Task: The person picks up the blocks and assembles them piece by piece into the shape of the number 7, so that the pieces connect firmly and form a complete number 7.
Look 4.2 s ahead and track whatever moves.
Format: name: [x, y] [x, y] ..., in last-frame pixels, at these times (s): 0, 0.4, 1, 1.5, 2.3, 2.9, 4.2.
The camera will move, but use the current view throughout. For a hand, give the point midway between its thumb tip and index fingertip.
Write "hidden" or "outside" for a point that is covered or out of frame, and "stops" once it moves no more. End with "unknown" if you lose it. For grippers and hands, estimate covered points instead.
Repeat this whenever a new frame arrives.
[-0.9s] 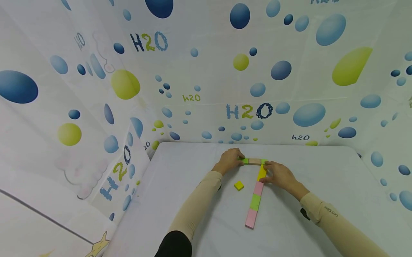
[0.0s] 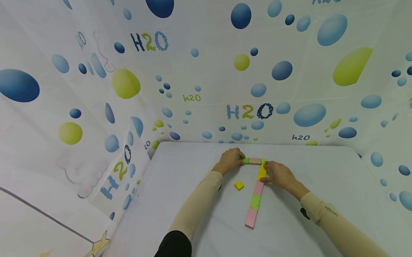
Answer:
left hand: [240, 160] [240, 160] [237, 159] [235, 165] [235, 185] [235, 187] [230, 183]

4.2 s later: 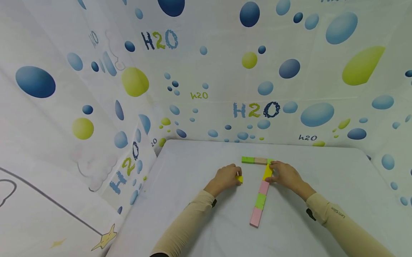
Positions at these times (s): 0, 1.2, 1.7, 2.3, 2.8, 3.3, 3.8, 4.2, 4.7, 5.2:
small yellow block: [239, 179] [236, 172] [235, 169] [234, 166] [234, 164] [235, 161] [236, 159] stops
left hand: [235, 181] [232, 174] [231, 170] [231, 167] [231, 164] [231, 162] [232, 160] stops

